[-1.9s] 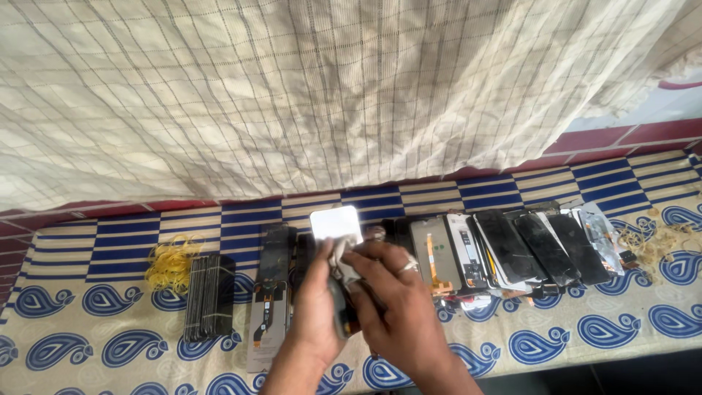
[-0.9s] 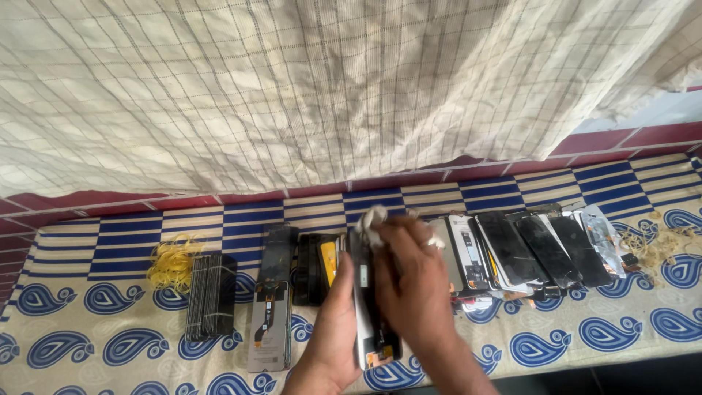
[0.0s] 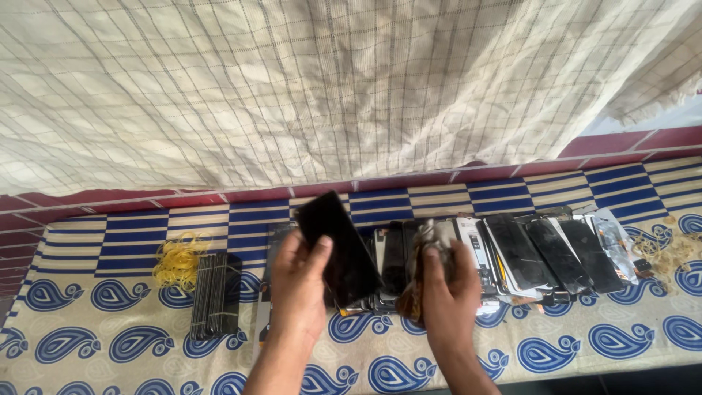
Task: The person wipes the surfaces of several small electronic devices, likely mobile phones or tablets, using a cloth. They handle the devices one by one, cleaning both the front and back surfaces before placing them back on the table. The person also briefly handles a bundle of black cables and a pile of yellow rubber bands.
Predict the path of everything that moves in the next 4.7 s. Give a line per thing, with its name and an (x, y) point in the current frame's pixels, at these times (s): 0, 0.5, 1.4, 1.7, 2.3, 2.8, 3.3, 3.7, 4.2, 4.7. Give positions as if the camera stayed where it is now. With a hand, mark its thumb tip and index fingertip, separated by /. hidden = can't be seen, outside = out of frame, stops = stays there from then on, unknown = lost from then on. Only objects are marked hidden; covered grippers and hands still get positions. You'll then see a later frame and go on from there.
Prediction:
stained patterned wiping cloth: (422, 263) (358, 294) (347, 308) (324, 309) (330, 310) (340, 292) (439, 272) (461, 273) (468, 271) (453, 237)
gray-backed phone screen with black flex cable: (338, 250) (325, 274) (275, 324) (276, 310) (282, 303) (279, 313) stops
phone screen with green dots and orange flex cable: (448, 230) (448, 230) (448, 230) (448, 230) (448, 230) (448, 230) (448, 230) (465, 236) (463, 232) (415, 217)
left hand: (329, 240)/(325, 231) (324, 251)/(330, 233) (271, 312)/(257, 290) (295, 320)/(250, 285) (302, 328)/(267, 273) (331, 294)/(328, 274) (412, 263)/(403, 247) (443, 262)/(433, 258) (432, 253)/(428, 251) (387, 208)/(405, 233)
right hand: (432, 250)/(432, 241) (349, 284)/(348, 277) (341, 292)/(340, 295) (317, 294)/(321, 299) (324, 295)/(326, 297) (340, 292)/(334, 278) (454, 253)/(458, 247) (478, 255)/(473, 256) (484, 250)/(474, 251) (478, 217)/(469, 211)

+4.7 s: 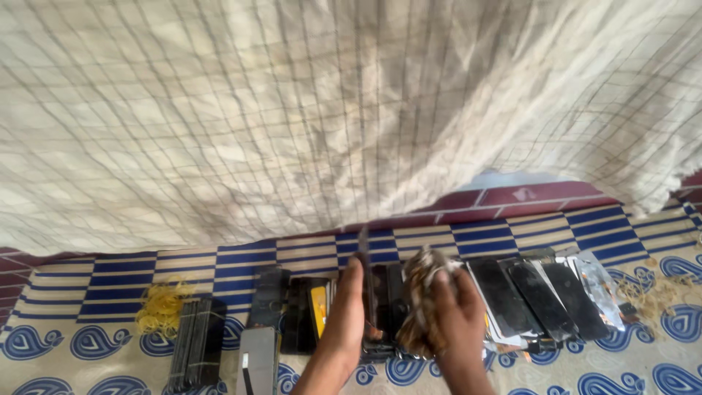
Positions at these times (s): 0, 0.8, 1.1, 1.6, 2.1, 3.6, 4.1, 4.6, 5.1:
stained patterned wiping cloth: (420, 294) (354, 213) (324, 222) (256, 216) (233, 220) (303, 209) (303, 205) (258, 205) (337, 177)
phone screen with green dots and orange flex cable: (367, 285) (281, 178) (249, 174) (185, 170) (206, 175) (284, 180) (263, 171) (215, 161) (299, 243)
left hand: (357, 265)/(377, 287) (301, 215)/(355, 184) (280, 208)/(333, 176) (220, 224)/(284, 188) (198, 228)/(257, 191) (273, 209)/(334, 190) (252, 194)/(286, 143) (207, 202)/(262, 151) (288, 232)/(294, 212)
right hand: (442, 275)/(436, 268) (343, 212)/(352, 199) (315, 232)/(326, 215) (257, 239)/(257, 213) (237, 252)/(228, 218) (310, 227)/(308, 209) (302, 222)/(309, 209) (267, 226)/(261, 205) (334, 183)/(330, 186)

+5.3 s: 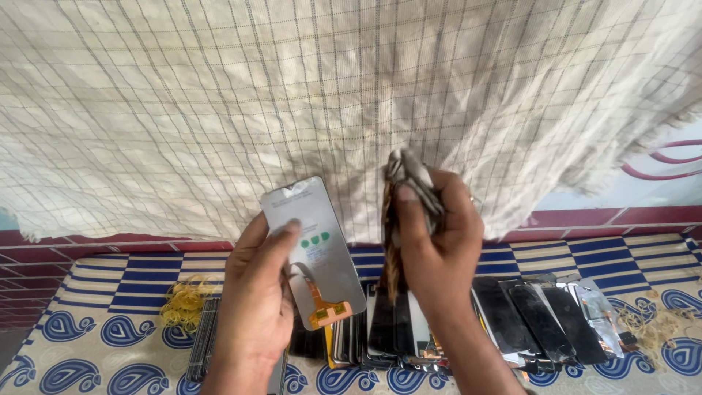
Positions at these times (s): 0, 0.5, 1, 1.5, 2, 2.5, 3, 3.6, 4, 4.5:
stained patterned wiping cloth: (406, 203) (325, 215) (318, 211) (352, 244) (347, 241) (393, 233) (397, 239) (371, 262) (370, 287) (324, 313)
phone screen with green dots and orange flex cable: (314, 252) (324, 275) (313, 251) (331, 249) (330, 244) (356, 265) (367, 264) (333, 275) (333, 279) (291, 303)
left hand: (292, 232)/(304, 211) (296, 237)/(332, 216) (299, 221)/(324, 202) (323, 224)/(317, 197) (316, 225)/(365, 213) (333, 255)/(307, 219) (351, 304)/(351, 231) (327, 255)/(315, 228) (324, 259)/(325, 244) (282, 285)/(286, 275)
right hand: (406, 189)/(407, 187) (333, 244)/(328, 215) (329, 249)/(323, 218) (342, 243)/(338, 234) (351, 264)/(349, 245) (401, 226)/(397, 220) (399, 230)/(397, 227) (372, 240)/(366, 235) (359, 248)/(347, 243) (318, 281)/(308, 273)

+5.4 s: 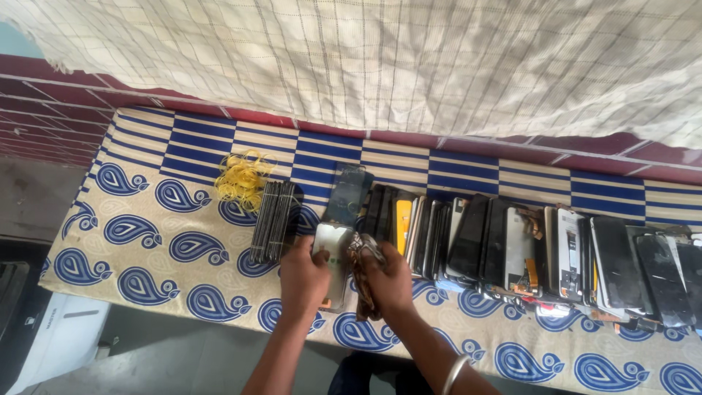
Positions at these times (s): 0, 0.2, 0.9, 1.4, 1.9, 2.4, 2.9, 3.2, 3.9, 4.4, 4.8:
stained patterned wiping cloth: (363, 267) (370, 267) (382, 267) (383, 268) (416, 263) (508, 254) (504, 247) (506, 246) (513, 251) (524, 251) (543, 232)
phone screen with green dots and orange flex cable: (332, 264) (334, 262) (340, 245) (344, 247) (332, 277) stops
black phone screen with white-edged back: (469, 236) (469, 236) (469, 236) (469, 236) (469, 236) (469, 236) (469, 236) (474, 233) (460, 243) (484, 232) (501, 184)
left hand: (322, 250)/(322, 244) (323, 249)/(315, 241) (337, 266)/(339, 220) (341, 269)/(341, 222) (393, 239)/(382, 212) (471, 250)/(462, 239) (466, 246)/(455, 244) (465, 244)/(458, 245) (461, 247)/(458, 231) (485, 222)/(495, 209) (488, 179)/(537, 165)
right hand: (365, 253)/(365, 251) (373, 253)/(371, 252) (386, 252)/(385, 258) (387, 256)/(388, 262) (425, 248)/(423, 244) (518, 248)/(518, 252) (511, 238)/(512, 247) (514, 239)/(512, 246) (529, 241)/(526, 238) (538, 227)/(529, 223) (541, 249)/(556, 223)

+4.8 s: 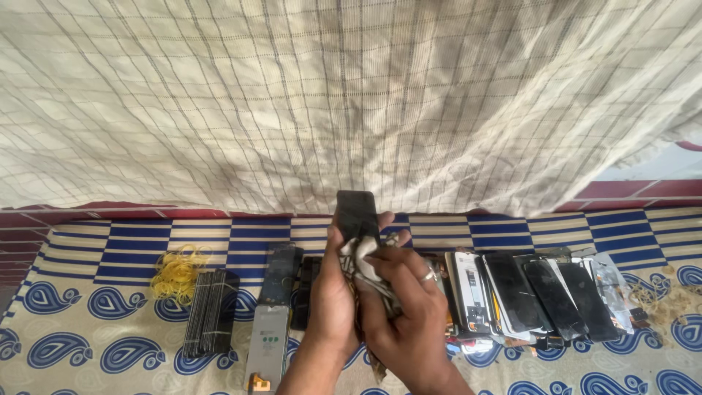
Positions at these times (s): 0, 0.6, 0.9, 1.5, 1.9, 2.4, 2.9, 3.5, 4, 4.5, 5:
stained patterned wiping cloth: (366, 269) (368, 221) (362, 212) (359, 223) (334, 176) (263, 200) (263, 204) (317, 202) (358, 188) (347, 210) (376, 230)
black phone screen with white-edged back: (358, 233) (344, 229) (351, 254) (340, 211) (319, 247) (257, 259) (268, 267) (313, 257) (341, 264) (316, 250) (317, 242)
left hand: (328, 233)/(371, 215) (312, 217)/(371, 191) (329, 234)/(380, 207) (312, 214)/(346, 166) (292, 241)/(333, 187) (223, 248)/(266, 194) (230, 242)/(281, 195) (283, 248)/(325, 218) (312, 257)/(345, 217) (282, 241)/(325, 201) (285, 234)/(298, 189)
right hand: (370, 282)/(371, 260) (374, 245)/(374, 224) (373, 236)/(376, 212) (369, 247)/(370, 224) (335, 187)/(343, 177) (276, 227)/(273, 208) (281, 230)/(281, 208) (326, 217)/(328, 200) (362, 196)/(362, 181) (352, 226)/(352, 206) (382, 218)/(379, 209)

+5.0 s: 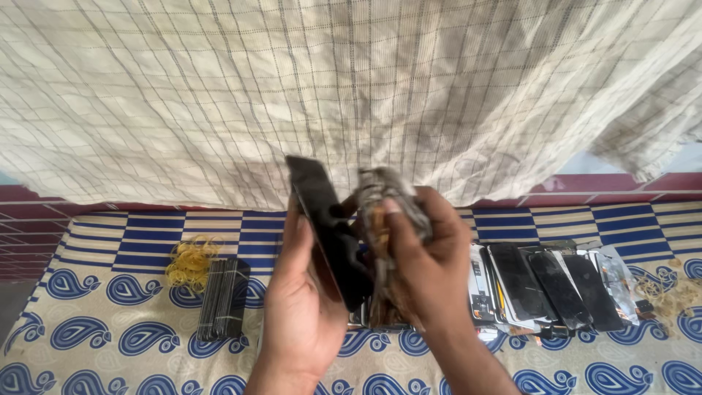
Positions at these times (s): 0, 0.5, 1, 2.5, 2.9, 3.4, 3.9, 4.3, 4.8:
stained patterned wiping cloth: (386, 219) (384, 209) (361, 187) (362, 209) (345, 197) (333, 234) (385, 269) (392, 250) (394, 195)
black phone screen with white-edged back: (328, 232) (334, 223) (348, 239) (331, 222) (343, 242) (338, 198) (339, 214) (364, 215) (376, 239)
left hand: (299, 222)/(311, 179) (335, 214)/(331, 168) (318, 214)/(355, 177) (294, 208)/(346, 183) (316, 223)/(366, 205) (303, 211)/(372, 192) (323, 207)/(326, 167) (354, 223)/(346, 203) (370, 235)/(367, 218)
right hand: (392, 208)/(390, 200) (389, 212)/(397, 198) (371, 204)/(369, 179) (373, 234)/(370, 214) (360, 229)/(353, 199) (355, 258)/(335, 232) (405, 263)/(403, 225) (403, 268)/(399, 244) (403, 200)/(400, 184)

